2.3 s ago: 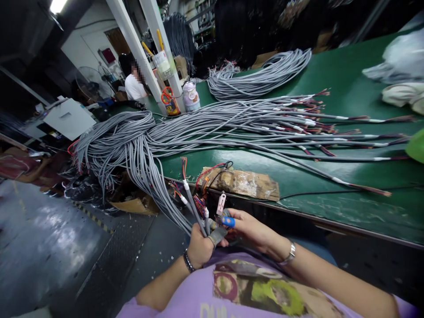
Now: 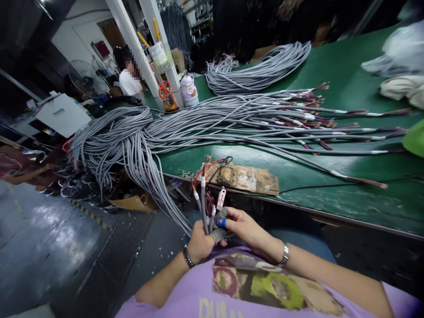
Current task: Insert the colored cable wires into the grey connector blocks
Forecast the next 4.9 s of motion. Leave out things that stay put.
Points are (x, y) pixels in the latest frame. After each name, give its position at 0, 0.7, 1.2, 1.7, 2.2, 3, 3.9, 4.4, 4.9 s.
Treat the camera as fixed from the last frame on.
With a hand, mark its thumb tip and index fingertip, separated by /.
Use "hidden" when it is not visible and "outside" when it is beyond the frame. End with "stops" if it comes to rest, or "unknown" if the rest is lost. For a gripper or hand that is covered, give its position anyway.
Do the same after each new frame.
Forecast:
bunch of grey cables: (203, 213) (193, 207) (195, 205) (190, 208) (189, 207) (209, 213) (194, 209) stops
left hand: (229, 229)/(224, 240) (221, 218)/(217, 224) (225, 217)/(219, 225) (221, 221)/(217, 228) (218, 214)/(218, 223) (233, 233)/(229, 245) (222, 222)/(221, 227) (226, 219)/(223, 224) (224, 221)/(220, 227)
right hand: (216, 219)/(219, 220) (225, 191)/(220, 203) (223, 191)/(219, 202) (227, 189)/(219, 201) (226, 191)/(218, 197) (219, 221)/(220, 225) (226, 193)/(220, 204) (222, 187)/(218, 197) (228, 186)/(219, 199)

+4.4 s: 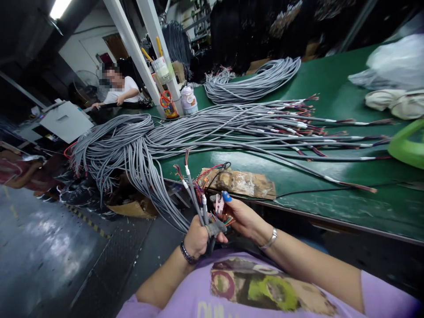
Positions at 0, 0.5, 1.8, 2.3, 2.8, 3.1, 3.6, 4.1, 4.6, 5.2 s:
bunch of grey cables: (198, 210) (196, 211) (191, 212) (204, 218) (187, 218) (183, 220) (202, 220) (189, 218) (185, 217) (186, 210)
left hand: (226, 223)/(223, 229) (224, 225)/(220, 231) (219, 222)/(219, 230) (231, 234)/(230, 245) (215, 223)/(221, 233) (212, 223)/(217, 233) (227, 236)/(227, 248) (218, 226)/(221, 237) (215, 225)/(218, 235) (219, 219)/(219, 227)
right hand: (222, 192)/(218, 202) (227, 191)/(219, 203) (228, 192)/(218, 205) (220, 226)/(223, 229) (221, 221)/(226, 229) (220, 225)/(225, 232) (215, 221)/(217, 224) (220, 221)/(220, 226) (222, 220)/(225, 226) (225, 195)/(220, 208)

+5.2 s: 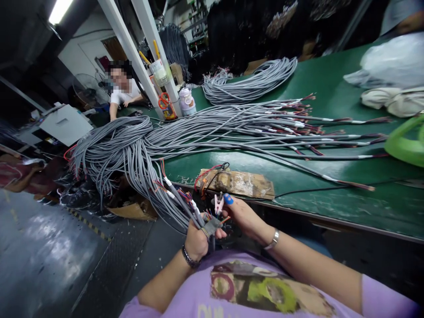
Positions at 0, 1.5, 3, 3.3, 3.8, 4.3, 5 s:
bunch of grey cables: (185, 212) (190, 214) (200, 219) (198, 220) (192, 219) (192, 217) (190, 211)
left hand: (218, 221)/(218, 228) (218, 222)/(218, 230) (226, 232)/(224, 240) (225, 231)/(223, 240) (219, 226)/(222, 240) (219, 228)/(221, 237) (219, 219)/(220, 225)
right hand: (224, 196)/(219, 209) (225, 197)/(213, 202) (216, 224)/(218, 227) (217, 226)/(218, 229) (216, 225)/(221, 228) (215, 219)/(220, 225) (222, 195)/(217, 205)

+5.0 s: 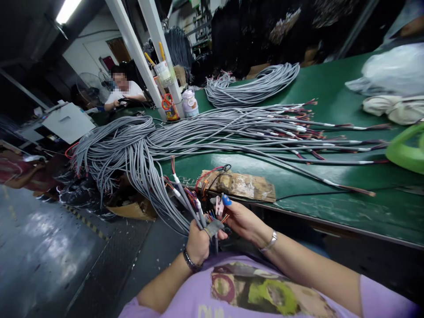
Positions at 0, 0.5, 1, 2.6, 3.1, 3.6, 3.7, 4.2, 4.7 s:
bunch of grey cables: (191, 211) (185, 217) (185, 219) (182, 219) (184, 216) (182, 222) (180, 222) (184, 218) (184, 215)
left hand: (220, 220)/(221, 226) (216, 226)/(219, 234) (215, 226)/(221, 237) (214, 224)/(215, 232) (215, 220)/(218, 229) (213, 224)/(216, 234) (211, 224)/(214, 235) (211, 219)/(216, 229) (212, 221)/(218, 232)
right hand: (224, 196)/(218, 206) (225, 217)/(223, 224) (219, 225)/(222, 229) (222, 197)/(218, 204) (223, 194)/(215, 201) (226, 194)/(215, 202) (224, 196)/(215, 202) stops

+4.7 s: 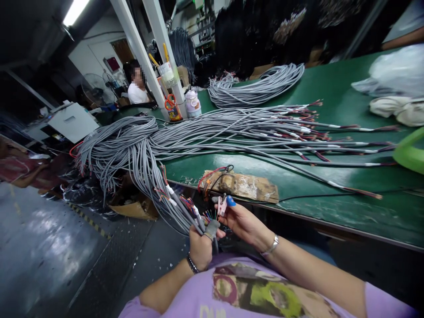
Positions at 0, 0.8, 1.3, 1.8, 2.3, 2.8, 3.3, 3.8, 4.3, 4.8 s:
bunch of grey cables: (186, 215) (185, 218) (197, 220) (199, 228) (208, 238) (210, 242) (189, 219) (203, 220) (204, 221) (195, 220)
left hand: (214, 221)/(219, 232) (214, 224)/(217, 230) (228, 238)/(225, 227) (229, 251)/(228, 235) (234, 264)/(226, 234) (221, 262)/(222, 233) (209, 223)/(213, 220) (227, 233)/(226, 223) (224, 233)/(224, 239) (217, 227)/(218, 237)
right hand: (226, 197)/(218, 201) (233, 203)/(225, 208) (225, 232)/(217, 229) (215, 238)/(214, 241) (221, 246)/(210, 239) (227, 245)/(222, 252) (217, 244)/(217, 253) (218, 247)/(223, 246) (218, 228)/(221, 230) (217, 223)/(222, 231)

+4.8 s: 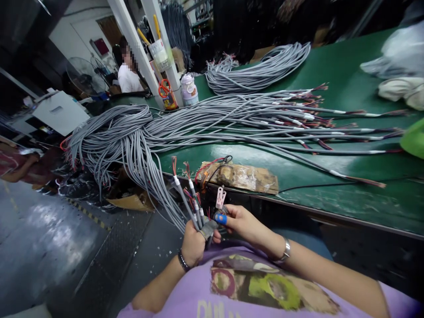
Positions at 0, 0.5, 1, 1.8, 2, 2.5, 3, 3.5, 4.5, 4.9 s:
bunch of grey cables: (192, 213) (188, 211) (193, 212) (194, 212) (196, 212) (195, 212) (192, 211) (196, 205) (192, 211) (192, 207)
right hand: (214, 216)/(220, 223) (218, 219)/(219, 227) (218, 217)/(218, 220) (217, 214)/(221, 220) (219, 216)/(223, 220) (217, 220)/(216, 221) (220, 214)/(223, 219) (224, 193)/(220, 203) (225, 189)/(219, 198) (223, 188)/(218, 196)

